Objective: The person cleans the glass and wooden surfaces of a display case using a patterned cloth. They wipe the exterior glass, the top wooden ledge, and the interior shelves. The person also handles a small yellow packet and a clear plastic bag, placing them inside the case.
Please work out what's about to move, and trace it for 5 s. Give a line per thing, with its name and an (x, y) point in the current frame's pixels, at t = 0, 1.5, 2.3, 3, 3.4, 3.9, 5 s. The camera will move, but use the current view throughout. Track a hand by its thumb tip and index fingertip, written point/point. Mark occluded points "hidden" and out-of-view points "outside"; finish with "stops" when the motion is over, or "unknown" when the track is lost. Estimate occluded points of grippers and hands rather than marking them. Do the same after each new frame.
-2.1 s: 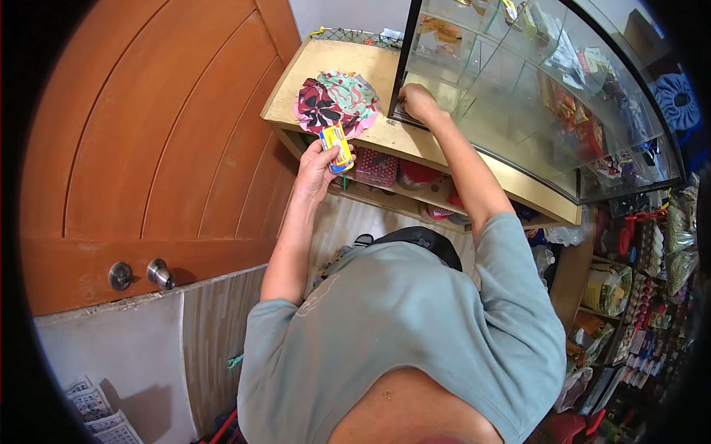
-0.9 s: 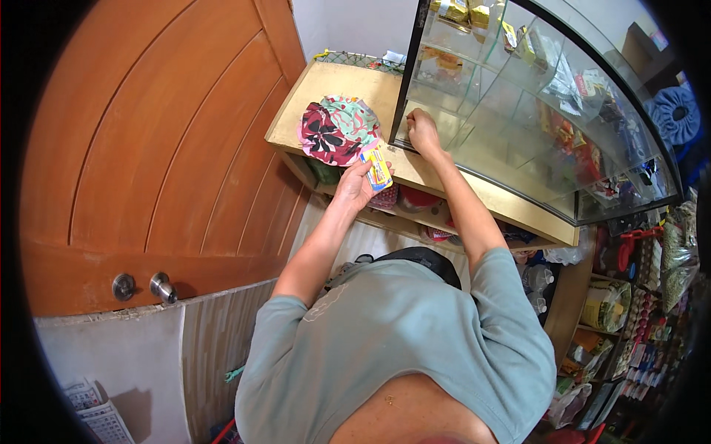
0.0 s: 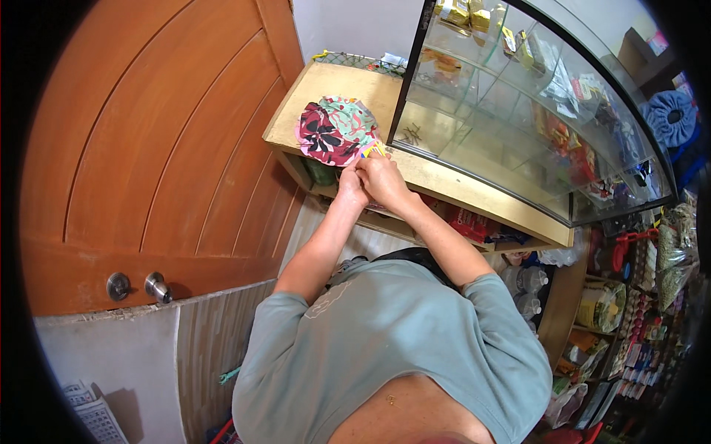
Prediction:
small yellow packet: (374, 150) (381, 164) (380, 148) (383, 162) (381, 163) (386, 167) (379, 168)
bunch of small nails: (412, 133) (368, 172) (369, 171) (370, 169) (368, 169) (372, 171) (365, 175)
right hand: (363, 170)/(365, 168) (411, 137)/(405, 133) (381, 166)/(376, 157) (419, 135)/(420, 132) (419, 138)/(418, 137) (418, 138)/(414, 130) (425, 141)/(423, 139)

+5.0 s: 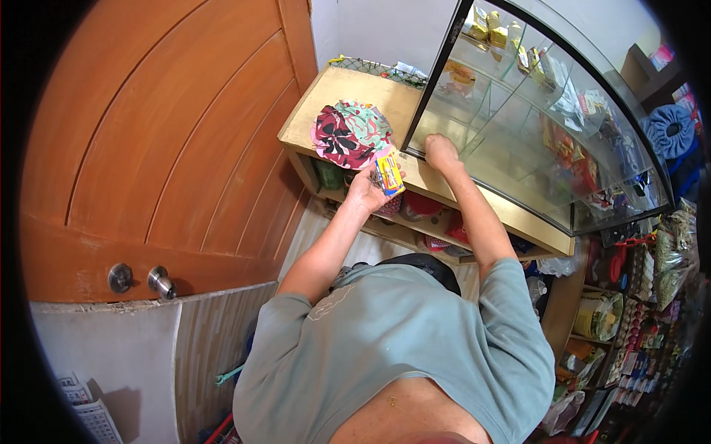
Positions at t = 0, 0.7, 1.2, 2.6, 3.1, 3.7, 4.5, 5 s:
patterned cloth: (351, 134) (351, 134) (352, 134) (428, 187) (465, 195) (556, 275) (530, 231) (552, 237)
small yellow packet: (390, 174) (385, 192) (311, 135) (323, 119) stops
bunch of small nails: (375, 180) (371, 184) hidden (319, 113) stops
sliding glass panel: (575, 133) (575, 133) (575, 133) (575, 133) (575, 133) (582, 149) (596, 155) (596, 164)
left hand: (372, 162)/(390, 160) (367, 166)/(381, 165) (307, 120)/(316, 130) (389, 153)/(395, 139) (398, 143)/(401, 123) (493, 145)/(480, 101) (535, 184)/(540, 138) (535, 152)/(534, 136)
right hand: (434, 149)/(432, 148) (375, 165)/(376, 163) (339, 160)/(342, 144) (432, 173)/(430, 169) (464, 200)/(459, 187) (560, 273)/(562, 265) (530, 224)/(533, 215) (556, 224)/(557, 229)

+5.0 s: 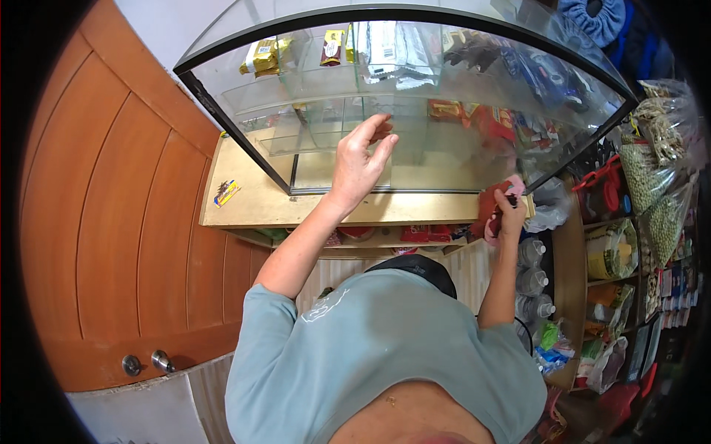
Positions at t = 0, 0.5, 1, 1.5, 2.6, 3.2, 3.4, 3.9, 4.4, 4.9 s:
patterned cloth: (498, 208) (522, 219) (521, 196) (523, 188) (518, 206) (513, 205) (514, 204) (515, 201) (516, 209) (508, 214)
sliding glass panel: (467, 111) (482, 124) (472, 124) (472, 120) (486, 101) (464, 121) (464, 119) (462, 130) stops
left hand: (394, 139)/(387, 120) (389, 161)/(385, 152) (394, 153)/(387, 148) (396, 144)/(383, 148) (401, 172)/(394, 168) (396, 164)/(387, 167) (394, 167)/(386, 170) (395, 169)/(384, 173) (394, 177)/(385, 178) (397, 186)/(391, 182)
right hand: (497, 192)/(501, 195) (531, 203)/(536, 199) (527, 172)/(538, 166) (532, 166)/(541, 163) (525, 181)/(530, 181) (522, 180)/(528, 182) (521, 184)/(528, 187) (524, 180)/(530, 182) (524, 189)/(530, 190) (517, 195)/(520, 194)

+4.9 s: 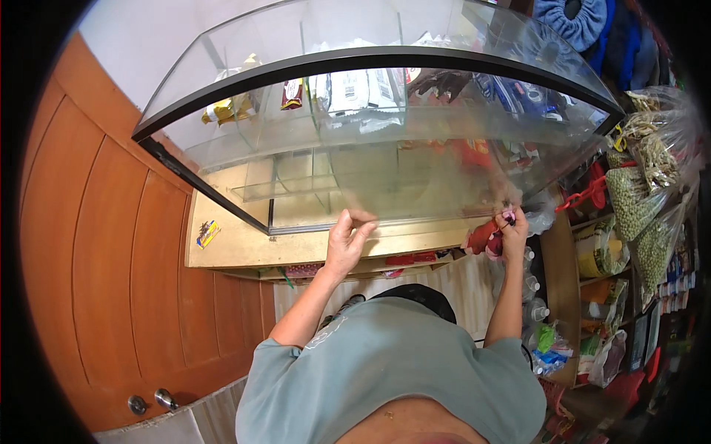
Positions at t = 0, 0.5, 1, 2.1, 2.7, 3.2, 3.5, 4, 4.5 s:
patterned cloth: (489, 235) (433, 257) (308, 306) (303, 305) (419, 283) (454, 255) (475, 238) (492, 221) (488, 218)
sliding glass panel: (433, 150) (347, 163) (167, 232) hidden outside (309, 42) (321, 40) (306, 36) (306, 36)
sliding glass panel: (478, 150) (478, 150) (478, 150) (478, 150) (478, 150) (478, 150) (478, 150) (437, 147) (440, 151)
left hand: (371, 223)/(365, 220) (295, 266)/(286, 268) (121, 356)/(118, 361) unknown
right hand: (497, 215)/(501, 214) (438, 232)/(442, 231) (288, 280)/(288, 270) (277, 292)/(270, 270) (406, 263)/(409, 246) (455, 227)/(462, 223) (484, 202)/(492, 196) (499, 189)/(504, 191) (497, 185)/(504, 191)

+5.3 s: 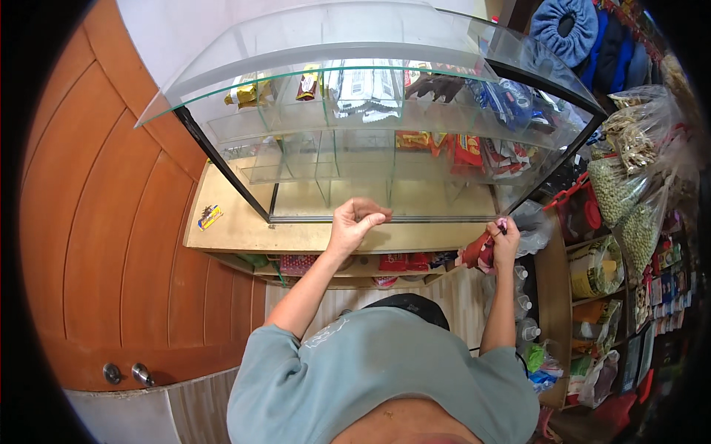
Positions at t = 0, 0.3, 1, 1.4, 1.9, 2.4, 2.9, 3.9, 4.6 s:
patterned cloth: (481, 250) (465, 275) (259, 282) hidden hidden hidden (580, 92) (563, 131) (351, 215)
sliding glass panel: (439, 144) (420, 168) (117, 217) (68, 231) (48, 224) outside (313, 17) (321, 34) (320, 44)
left hand: (380, 215)/(376, 209) (361, 252)/(356, 247) (85, 305)/(82, 310) unknown
right hand: (489, 224)/(495, 227) (474, 252)/(479, 255) (235, 258)/(237, 238) unknown

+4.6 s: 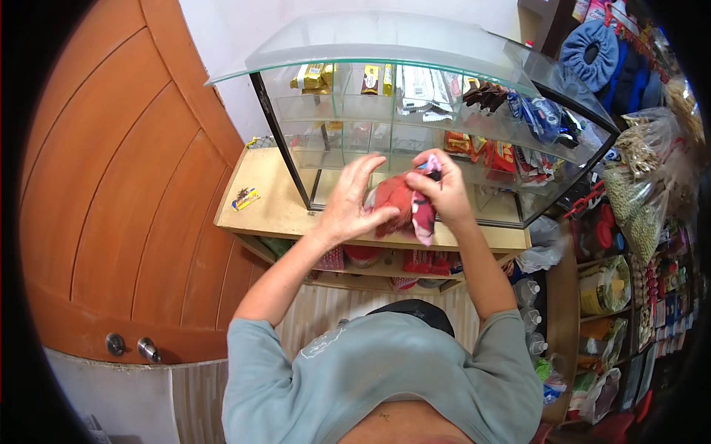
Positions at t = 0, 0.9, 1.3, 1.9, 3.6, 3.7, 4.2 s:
patterned cloth: (404, 202) (394, 193) (396, 176) (477, 213) (348, 205) (339, 218) (340, 213)
left hand: (392, 204)/(382, 160) (357, 210)/(349, 191) (346, 216)/(348, 199) (342, 216)/(346, 200) (298, 223)/(297, 211) (292, 226)/(291, 214) (299, 214)/(295, 202)
right hand: (408, 177)/(415, 164) (408, 179)/(409, 167) (387, 166)/(386, 164) (485, 218)/(483, 209) (330, 207)/(323, 200) (335, 213)/(327, 208) (330, 214)/(326, 209)

